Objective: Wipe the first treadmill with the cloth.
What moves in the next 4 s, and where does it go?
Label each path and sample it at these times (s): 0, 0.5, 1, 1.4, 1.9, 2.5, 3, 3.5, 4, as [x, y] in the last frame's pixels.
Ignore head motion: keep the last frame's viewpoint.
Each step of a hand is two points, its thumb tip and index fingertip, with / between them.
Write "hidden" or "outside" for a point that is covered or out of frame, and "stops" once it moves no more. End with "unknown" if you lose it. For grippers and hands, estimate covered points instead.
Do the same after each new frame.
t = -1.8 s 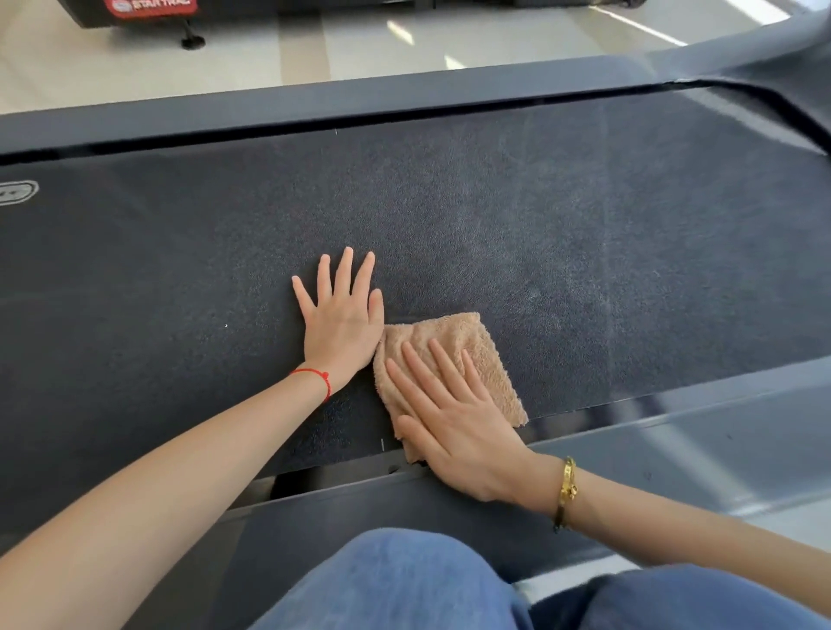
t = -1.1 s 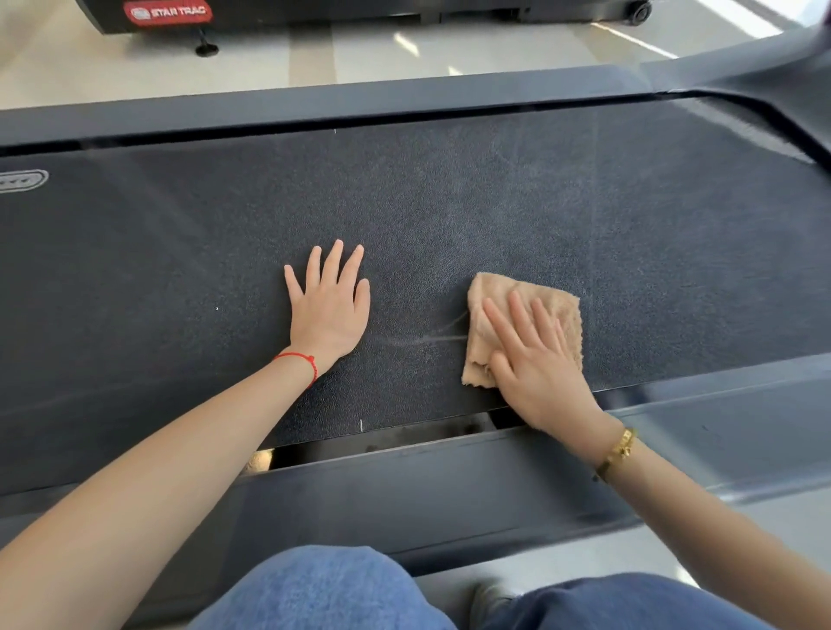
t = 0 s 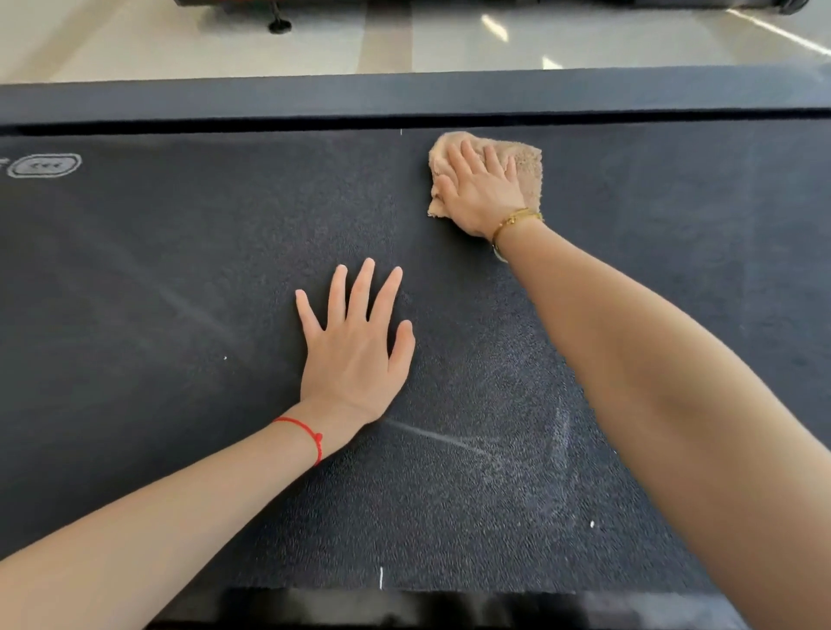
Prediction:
tan cleaning cloth: [486, 175] [564, 164] [475, 278] [592, 359] [655, 479] [523, 437] [356, 481] [283, 367] [202, 369]
left hand: [402, 320]/[392, 267] [403, 322]/[393, 269] [402, 324]/[392, 274] [401, 321]/[393, 269] [394, 325]/[390, 277] [321, 371]/[322, 316] [225, 393]/[233, 336] [138, 338]/[146, 289] [59, 338]/[66, 287]
right hand: [445, 176]/[454, 146] [530, 166]/[536, 141] [439, 295]/[424, 251] [538, 373]/[532, 317] [601, 503]/[600, 423] [485, 459]/[468, 384] [308, 525]/[276, 456] [230, 381]/[224, 328] [152, 382]/[146, 328]

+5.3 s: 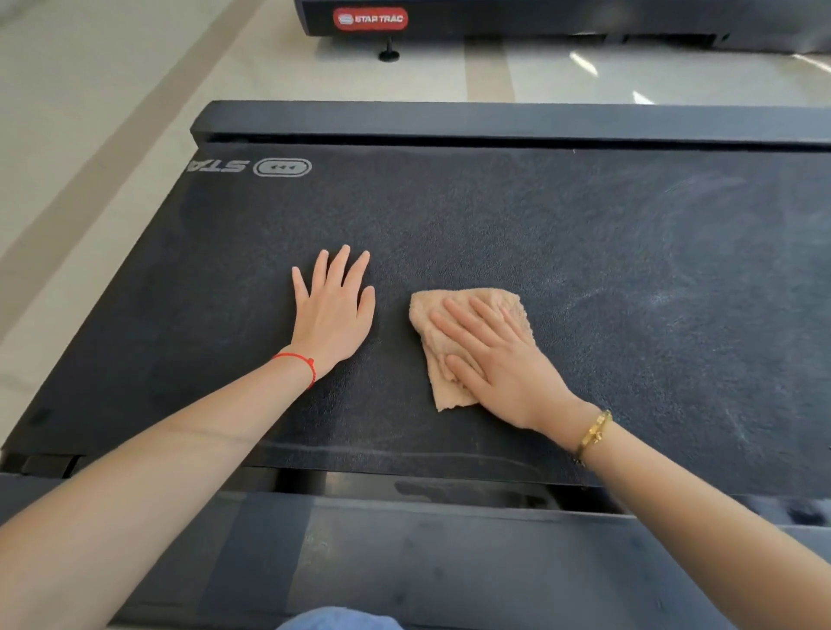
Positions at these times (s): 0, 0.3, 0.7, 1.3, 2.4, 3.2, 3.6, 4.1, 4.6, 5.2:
tan cleaning cloth: [473, 344] [531, 239] [474, 172] [495, 239] [520, 341] [517, 192] [428, 223] [375, 301] [334, 283] [387, 375]
left hand: [366, 286]/[360, 249] [373, 260]/[367, 224] [377, 263]/[370, 225] [375, 263]/[370, 229] [366, 316]/[362, 276] [381, 303]/[371, 261] [380, 302]/[369, 262] [296, 305]/[302, 266] [218, 301]/[226, 264] [189, 316]/[200, 278]
right hand: [453, 356]/[439, 313] [504, 243]/[503, 216] [443, 171]/[445, 152] [467, 250]/[459, 224] [482, 357]/[472, 314] [491, 189]/[490, 173] [407, 230]/[396, 206] [344, 316]/[332, 289] [299, 289]/[297, 258] [350, 376]/[357, 329]

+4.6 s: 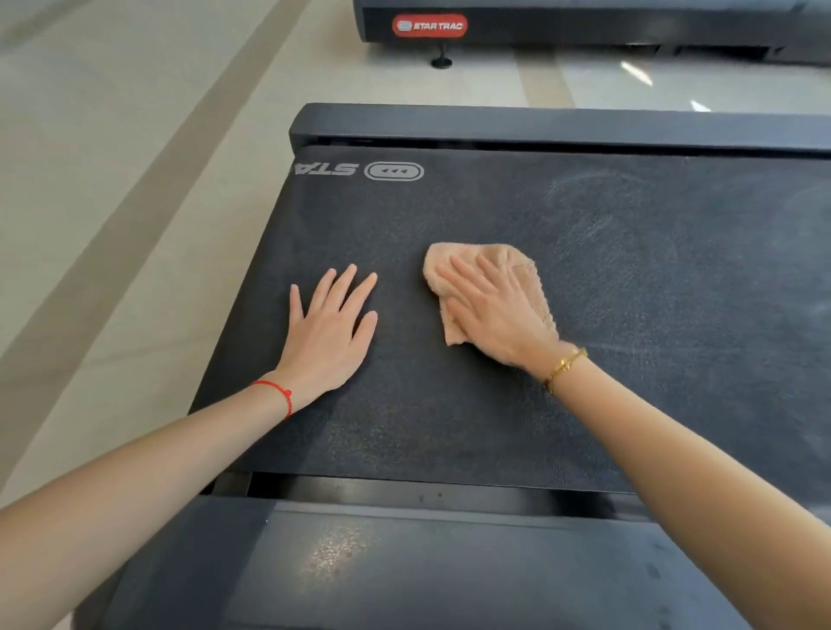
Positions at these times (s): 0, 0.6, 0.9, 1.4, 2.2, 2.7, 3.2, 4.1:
tan cleaning cloth: [487, 292] [580, 388] [408, 413] [477, 265] [400, 177] [357, 251] [411, 403] [394, 407]
left hand: [369, 310]/[370, 271] [347, 325]/[352, 286] [320, 327]/[321, 288] [309, 321]/[307, 281] [307, 320]/[306, 278] [306, 323]/[292, 286] [308, 322]/[294, 281] [325, 370]/[326, 331]
right hand: [453, 298]/[442, 266] [534, 389]/[533, 341] [370, 437]/[351, 387] [441, 265]/[442, 236] [368, 173]/[368, 159] [324, 261]/[313, 233] [365, 430]/[356, 367] [408, 402]/[421, 382]

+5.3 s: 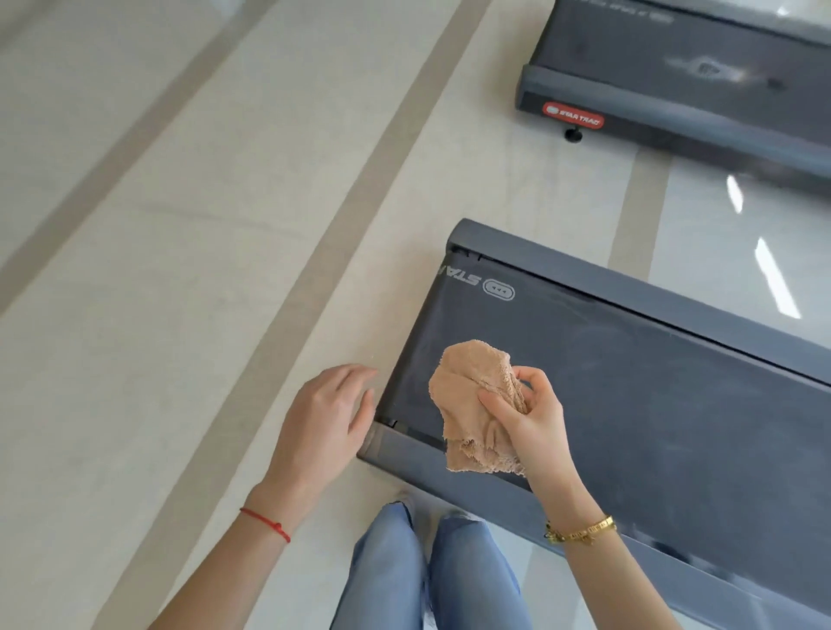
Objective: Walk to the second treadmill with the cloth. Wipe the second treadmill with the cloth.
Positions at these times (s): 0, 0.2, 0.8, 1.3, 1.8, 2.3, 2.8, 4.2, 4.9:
tan cleaning cloth: [478, 405] [485, 435] [326, 383] [57, 202] [171, 2] outside outside outside [608, 51]
left hand: [361, 398]/[372, 377] [307, 430]/[322, 395] outside outside outside outside outside outside [568, 34]/[570, 28]
right hand: [481, 394]/[499, 378] [490, 415]/[517, 388] [312, 355]/[356, 313] [37, 157]/[109, 141] outside outside outside outside [614, 48]/[626, 37]

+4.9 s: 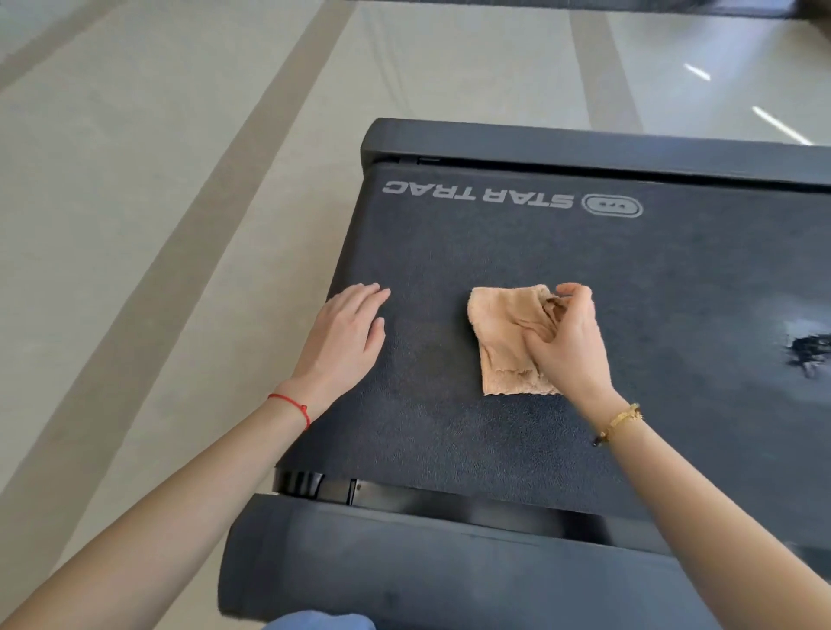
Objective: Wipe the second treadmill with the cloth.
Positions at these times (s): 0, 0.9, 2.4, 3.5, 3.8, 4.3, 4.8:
tan cleaning cloth: [515, 339] [458, 316] [476, 240] [412, 369] [385, 304] [397, 268] [442, 400]
left hand: [376, 317]/[382, 290] [368, 333]/[372, 300] [368, 305]/[369, 273] [333, 344]/[331, 309] [327, 358]/[321, 323] [325, 357]/[323, 323] [329, 360]/[327, 327]
right hand: [530, 331]/[554, 296] [442, 312]/[439, 279] [453, 239]/[447, 217] [400, 376]/[386, 337] [357, 310]/[346, 284] [374, 267]/[363, 244] [433, 405]/[418, 367]

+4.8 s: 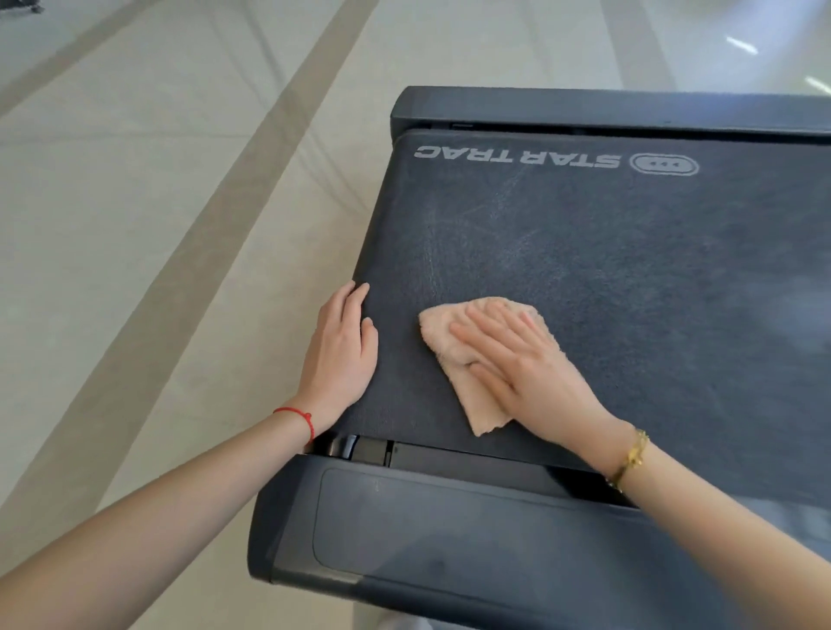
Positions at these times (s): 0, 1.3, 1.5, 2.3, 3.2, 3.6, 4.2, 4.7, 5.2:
tan cleaning cloth: [487, 360] [585, 323] [613, 230] [565, 170] [635, 287] [629, 404] [775, 315] [792, 282] [678, 236]
left hand: [364, 319]/[361, 287] [482, 264]/[476, 231] [482, 263]/[477, 230] [481, 261]/[476, 230] [481, 264]/[476, 232] [526, 278]/[525, 243] [587, 276]/[579, 239] [599, 278]/[582, 240] [599, 276]/[581, 238]
right hand: [477, 364]/[460, 325] [581, 321]/[571, 285] [598, 224]/[600, 203] [542, 166]/[537, 157] [606, 285]/[596, 255] [602, 404]/[588, 359] [735, 309]/[731, 283] [771, 276]/[763, 249] [673, 230]/[659, 207]

